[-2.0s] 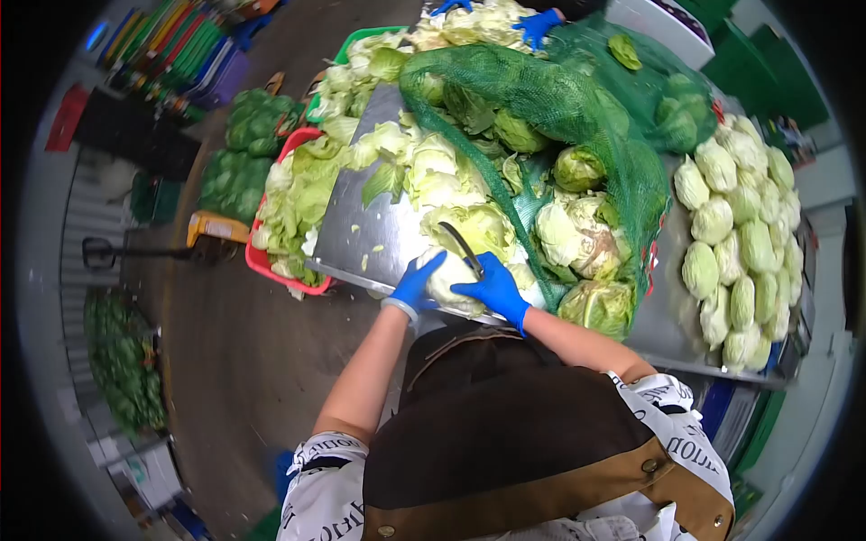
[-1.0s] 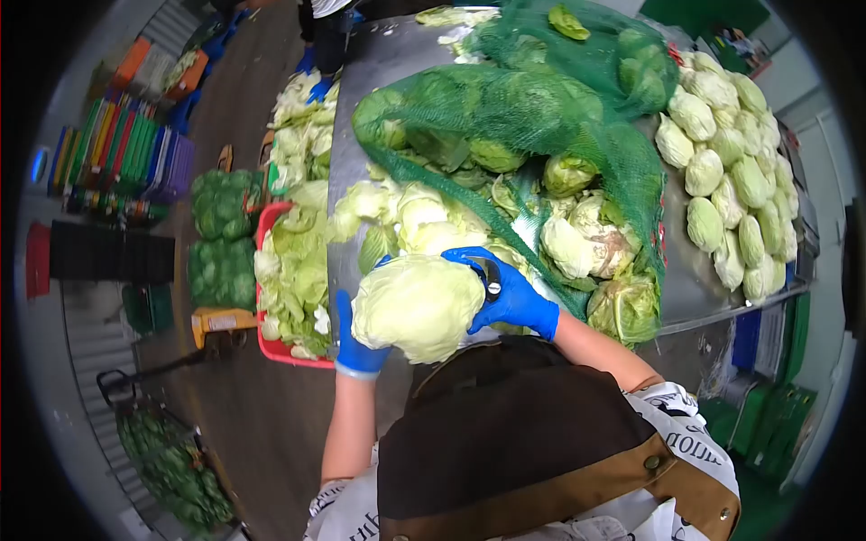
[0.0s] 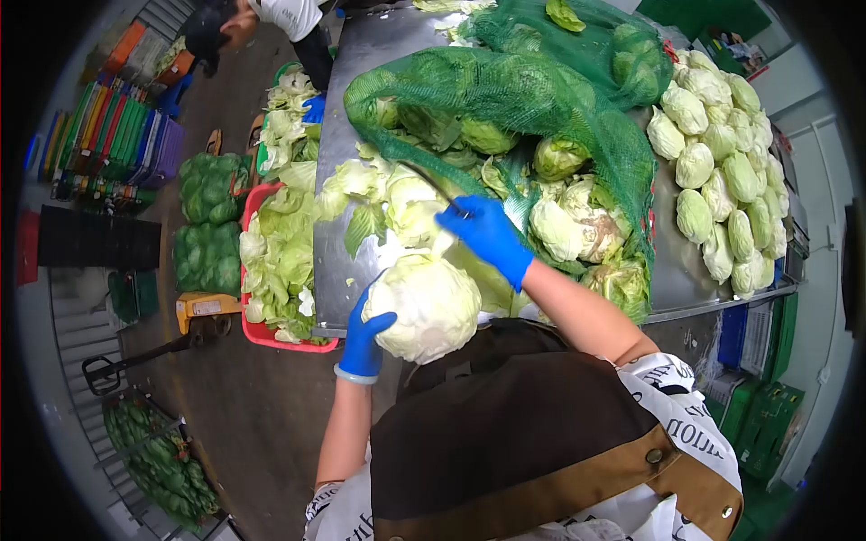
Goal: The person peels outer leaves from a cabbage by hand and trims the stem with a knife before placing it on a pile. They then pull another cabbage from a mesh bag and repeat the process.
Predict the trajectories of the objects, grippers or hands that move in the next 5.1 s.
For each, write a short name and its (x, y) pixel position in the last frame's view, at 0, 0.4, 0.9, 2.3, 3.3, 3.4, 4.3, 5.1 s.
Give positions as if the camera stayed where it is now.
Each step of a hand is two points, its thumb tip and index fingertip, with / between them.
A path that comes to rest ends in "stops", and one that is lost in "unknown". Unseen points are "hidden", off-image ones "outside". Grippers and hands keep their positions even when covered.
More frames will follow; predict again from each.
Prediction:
pale cabbage: (422, 307) (402, 281) (409, 279) (391, 272) (345, 285) (349, 283) (397, 327) (415, 283)
knife: (441, 193) (432, 256) (425, 227) (472, 179) (460, 184) (433, 184) (495, 165) (483, 254)
left hand: (389, 315)/(389, 278) (370, 284)/(382, 272) (378, 289)/(379, 271) (353, 289)/(371, 263) (368, 276)/(371, 250) (360, 279)/(389, 248) (414, 313)/(446, 317) (379, 294)/(383, 276)
right hand: (436, 222)/(446, 222) (461, 276)/(454, 259) (447, 248)/(447, 228) (460, 217)/(467, 217) (460, 233)/(466, 192) (434, 253)/(435, 187) (487, 249)/(477, 236) (501, 284)/(493, 261)

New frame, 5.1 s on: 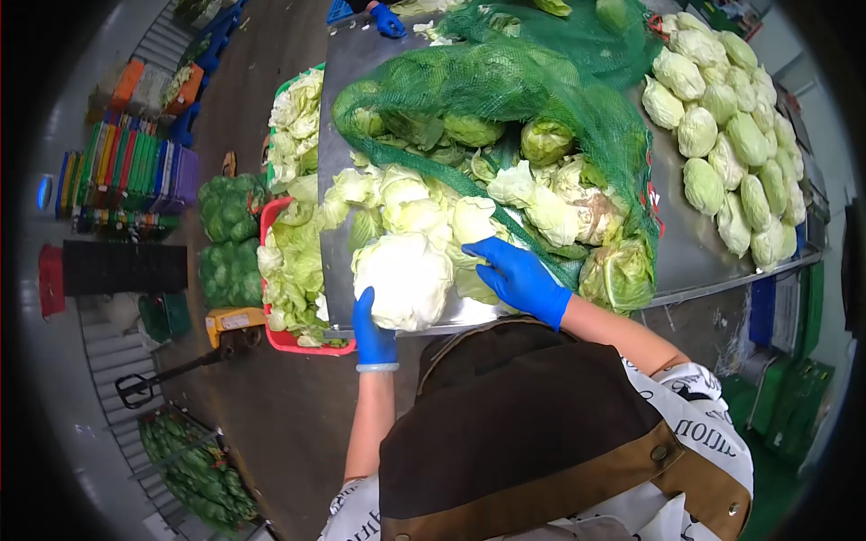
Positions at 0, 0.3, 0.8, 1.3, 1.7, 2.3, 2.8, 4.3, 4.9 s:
pale cabbage: (403, 280) (422, 285) (427, 286) (427, 283) (423, 283) (402, 284) (408, 281) (441, 296) (422, 293)
knife: (457, 246) (455, 272) (426, 260) (432, 238) (436, 220) (426, 242) (455, 250) (429, 231) (443, 211)
left hand: (368, 292)/(374, 275) (392, 283)/(403, 281) (397, 282)/(414, 282) (398, 281)/(414, 280) (395, 290)/(399, 284) (360, 289)/(368, 265) (363, 283)/(383, 263) (411, 301)/(411, 246) (375, 284)/(399, 256)
right hand: (478, 274)/(468, 252) (478, 291)/(466, 271) (463, 271)/(437, 254) (451, 262)/(432, 245) (445, 233)/(448, 220) (458, 246)/(455, 236) (466, 248)/(469, 248) (444, 256)/(441, 237) (454, 254)/(455, 245)

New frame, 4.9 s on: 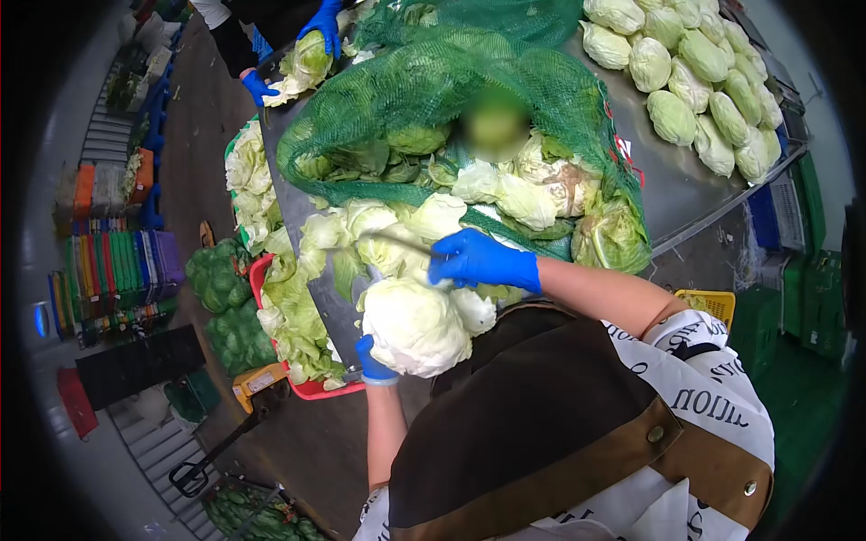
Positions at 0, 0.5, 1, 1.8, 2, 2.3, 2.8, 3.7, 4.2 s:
pale cabbage: (415, 326) (424, 339) (385, 325) (391, 336) (383, 345) (386, 335) (387, 334) (362, 299) (362, 295)
knife: (407, 245) (399, 309) (425, 245) (381, 285) (402, 244) (356, 316) (377, 301) (358, 306) (373, 333)
left hand: (366, 335)/(383, 294) (373, 332)/(399, 294) (371, 312)/(372, 286) (402, 307)/(382, 288) (388, 309)/(365, 293) (390, 305)/(384, 287) (376, 304)/(376, 281) (395, 291)/(370, 276) (410, 289)/(380, 274)
right hand: (432, 286)/(431, 273) (442, 325)/(419, 305) (420, 279)/(409, 244) (426, 307)/(415, 287) (433, 287)/(424, 278) (405, 310)/(392, 296) (404, 315)/(397, 292) (392, 326)/(373, 295) (393, 328)/(381, 310)

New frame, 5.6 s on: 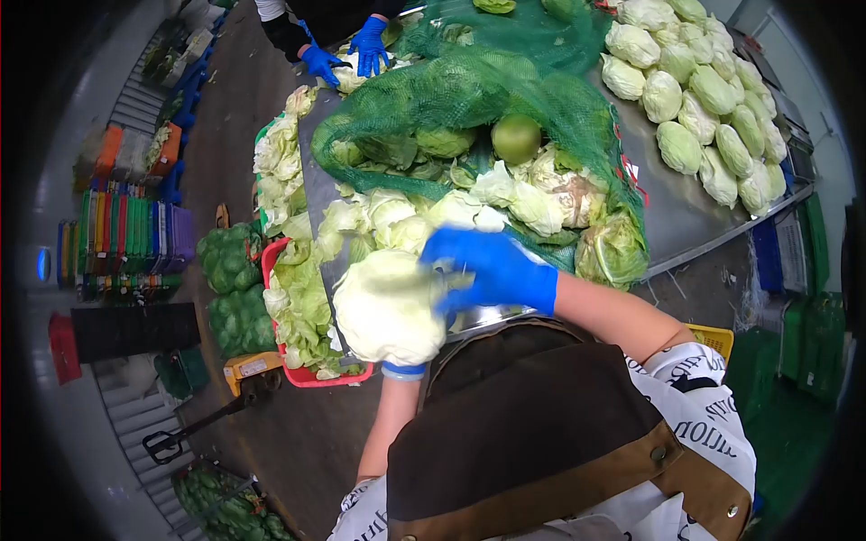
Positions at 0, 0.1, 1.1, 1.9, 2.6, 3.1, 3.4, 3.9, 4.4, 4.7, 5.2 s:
pale cabbage: (388, 307) (383, 308) (500, 328) (614, 179) (756, 102) (757, 86) (757, 86) hidden hidden hidden hidden
knife: (413, 281) (403, 345) (510, 190) (646, 176) (594, 227) (617, 214) (627, 208) (604, 208) (422, 260) (407, 281) (398, 282)
cabbage with green outer leaves: (610, 253) (610, 253) (610, 253) (610, 253) (610, 253) (610, 253) (615, 254) (539, 229) (364, 310) (379, 308) (379, 301)
left hand: (453, 299)/(441, 267) (448, 305)/(440, 273) (502, 307)/(493, 282) (557, 178)/(562, 160) (589, 218)/(588, 216) (602, 232)/(584, 235) (587, 230)/(594, 237) (463, 255)/(472, 234) (357, 313)/(332, 305) (389, 308)/(340, 304) (398, 304)/(347, 303)
right hand: (437, 295)/(427, 265) (435, 329)/(420, 302) (492, 205)/(488, 198) (653, 222)/(642, 168) (766, 119)/(758, 112) (713, 113)/(700, 106) (651, 227)/(639, 205) (618, 239)/(590, 188) (448, 291)/(438, 264) (438, 302)/(426, 286) (421, 297)/(418, 291)

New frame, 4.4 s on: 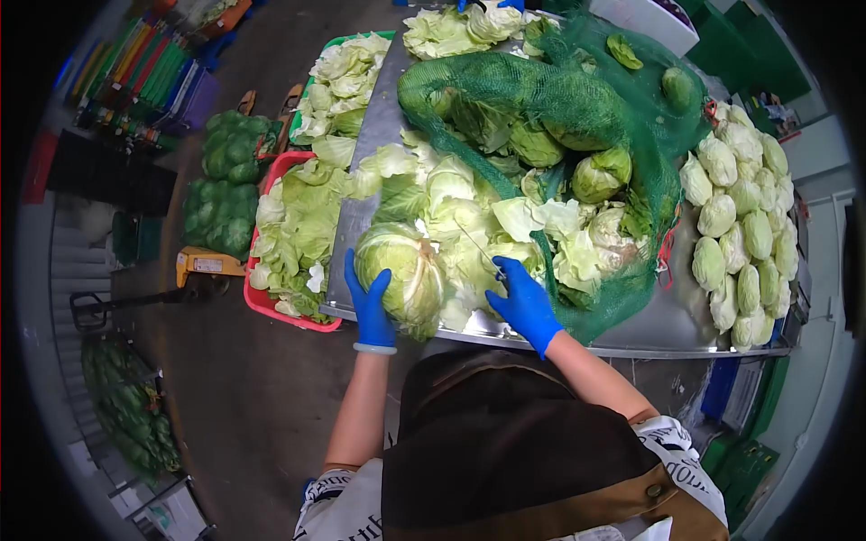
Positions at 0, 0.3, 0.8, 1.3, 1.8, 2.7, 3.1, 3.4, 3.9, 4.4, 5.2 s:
knife: (480, 252) (449, 264) (435, 259) (442, 259) (456, 266) hidden hidden (410, 212) (439, 204) (469, 197) (486, 224)
cabbage with green outer leaves: (399, 275) (409, 277) (411, 269) (415, 273) (423, 261) (395, 277) (412, 272) (419, 271) (422, 272) (422, 278) (459, 259)
left hand: (390, 274)/(358, 251) (419, 282)/(364, 252) (427, 282)/(372, 255) (429, 275)/(376, 249) (434, 262)/(387, 234) (382, 282)/(357, 259) (407, 270)/(373, 256) (412, 281)/(376, 250) (415, 275)/(389, 265) (374, 278)/(391, 267) (449, 266)/(429, 238)
right hand: (491, 294)/(495, 264) (471, 299)/(466, 278) (453, 285)/(451, 278) (453, 283)/(454, 280) (466, 287)/(466, 283) (475, 220)/(475, 208) (425, 253)/(414, 236) (429, 220)/(425, 207) (456, 240)/(454, 232) (480, 224)/(484, 214) (503, 250)/(503, 236)

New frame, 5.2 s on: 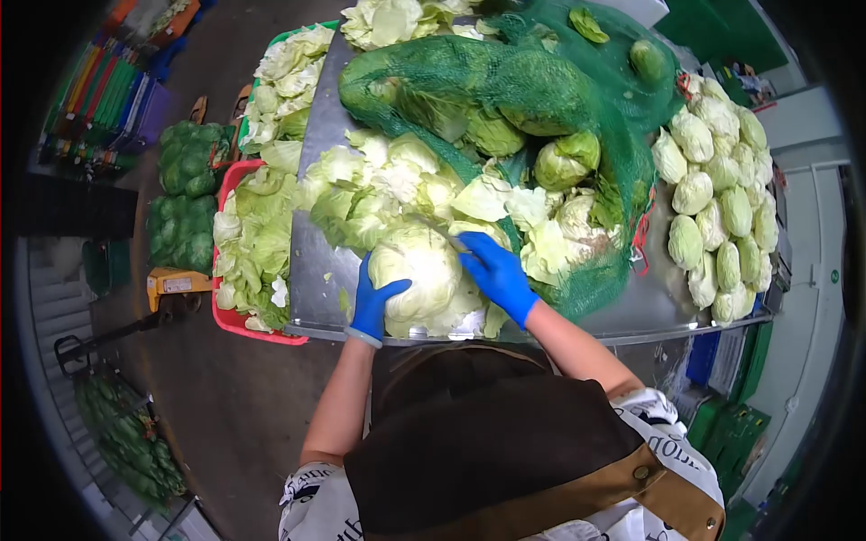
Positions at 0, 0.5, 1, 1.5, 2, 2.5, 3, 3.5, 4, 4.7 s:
knife: (441, 233) (460, 194) (433, 215) (479, 226) (468, 191) (437, 236) (448, 227) (489, 222) (475, 204) (443, 262)
cabbage with green outer leaves: (415, 272) (422, 296) (446, 307) (433, 286) (455, 278) (420, 271) (415, 273) (413, 263) (428, 281) (414, 269)
left hand: (406, 281)/(383, 250) (392, 304)/(386, 254) (422, 315)/(411, 261) (384, 285)/(389, 256) (411, 263)/(407, 227) (406, 267)/(394, 253) (401, 282)/(386, 262) (384, 306)/(367, 262) (413, 286)/(388, 248) (416, 272)/(380, 264)
right hand: (462, 259)/(461, 243) (460, 223)/(466, 212) (450, 244)/(447, 230) (479, 263)/(460, 261) (480, 230)/(467, 225) (462, 265)/(457, 244) (455, 239)/(456, 224) (481, 273)/(475, 236) (479, 250)/(481, 221) (460, 292)/(463, 287)

